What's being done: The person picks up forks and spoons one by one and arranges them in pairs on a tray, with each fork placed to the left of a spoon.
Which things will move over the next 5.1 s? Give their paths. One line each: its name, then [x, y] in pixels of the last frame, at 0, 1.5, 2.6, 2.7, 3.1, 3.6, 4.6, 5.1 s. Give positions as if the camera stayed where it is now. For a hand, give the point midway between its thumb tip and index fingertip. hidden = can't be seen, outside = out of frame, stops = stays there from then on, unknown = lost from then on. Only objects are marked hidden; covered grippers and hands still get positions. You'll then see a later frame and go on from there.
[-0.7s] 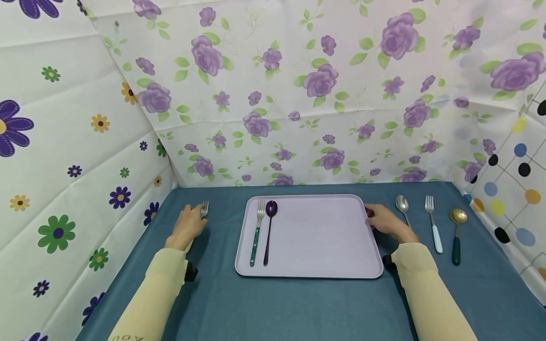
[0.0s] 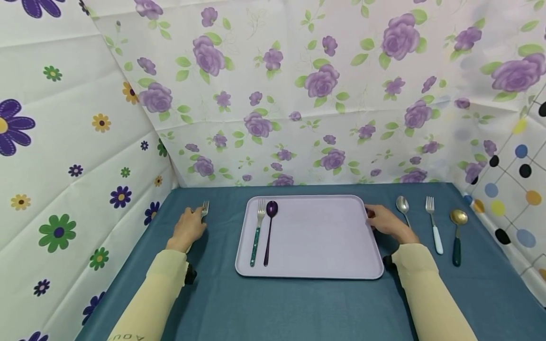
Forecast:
cream-handled fork: [197, 227] [198, 228] [208, 222] [211, 222] [220, 221] [233, 220] [250, 218] [256, 219]
left hand: [203, 215] [201, 220] [211, 215] [214, 214] [222, 212] [234, 211] [252, 210] [258, 212]

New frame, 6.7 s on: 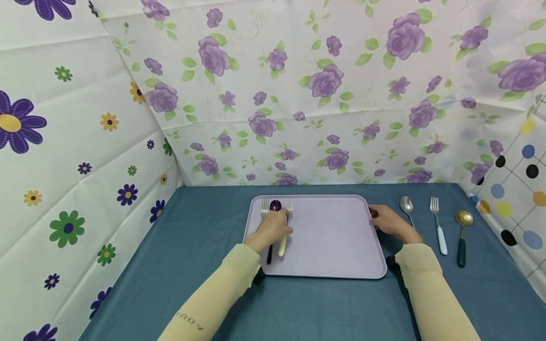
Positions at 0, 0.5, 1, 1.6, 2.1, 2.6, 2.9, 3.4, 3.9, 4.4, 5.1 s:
cream-handled fork: [286, 228] [292, 233] [296, 235] stops
left hand: [286, 220] [292, 225] [294, 230] [295, 230] [294, 228] [294, 221] [294, 220] [290, 218] [282, 214] [272, 210] [252, 205]

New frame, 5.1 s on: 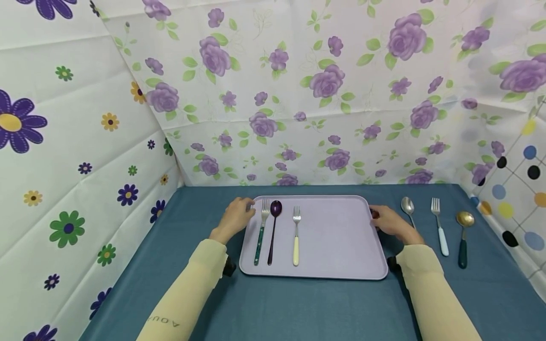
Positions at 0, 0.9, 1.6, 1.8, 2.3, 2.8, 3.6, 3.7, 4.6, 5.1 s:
right hand: [364, 213] [364, 213] [368, 211] [373, 209] [387, 204] [403, 206] [404, 220] [404, 220] [404, 217] [402, 212]

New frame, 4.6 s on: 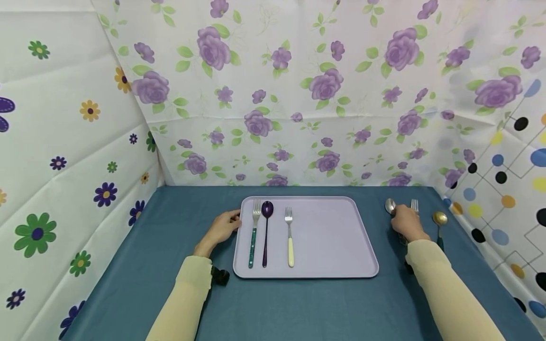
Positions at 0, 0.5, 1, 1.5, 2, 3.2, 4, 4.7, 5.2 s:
ornate silver spoon: [398, 223] [396, 219] [388, 215] [377, 214] [367, 214] [331, 218] [318, 223] [311, 228] [308, 230]
right hand: [388, 217] [387, 212] [379, 208] [369, 207] [359, 207] [325, 211] [313, 217] [307, 221] [303, 224]

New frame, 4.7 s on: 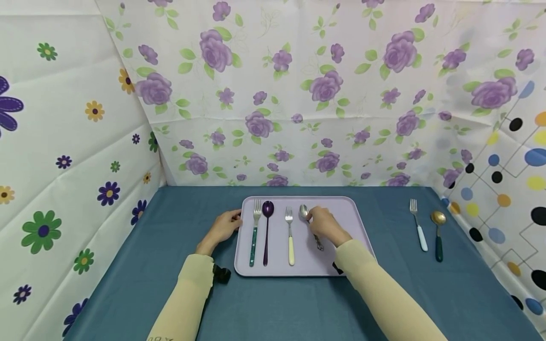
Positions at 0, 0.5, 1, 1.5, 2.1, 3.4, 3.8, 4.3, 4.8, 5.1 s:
ornate silver spoon: [311, 227] [308, 230] [305, 232] [303, 235] stops
right hand: [307, 221] [303, 224] [300, 228] [299, 232] [298, 232] [343, 203] [357, 203] [376, 208] [399, 209] [406, 212]

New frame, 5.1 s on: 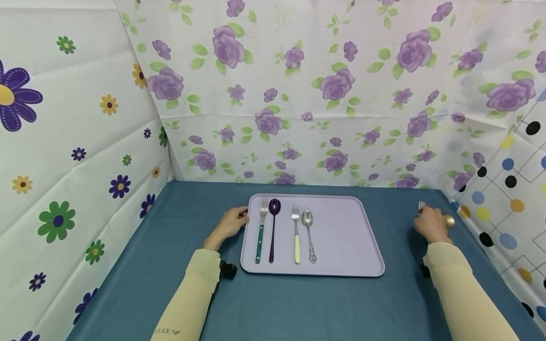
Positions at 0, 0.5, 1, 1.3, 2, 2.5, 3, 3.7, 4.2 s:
fork with pale blue handle: [427, 227] [427, 227] [427, 227] [427, 227] [424, 227] [415, 225] [407, 222] [388, 218] [377, 216]
right hand: [414, 214] [419, 218] [417, 222] [418, 222] [413, 219] [405, 214] [395, 210] [379, 206] [368, 206]

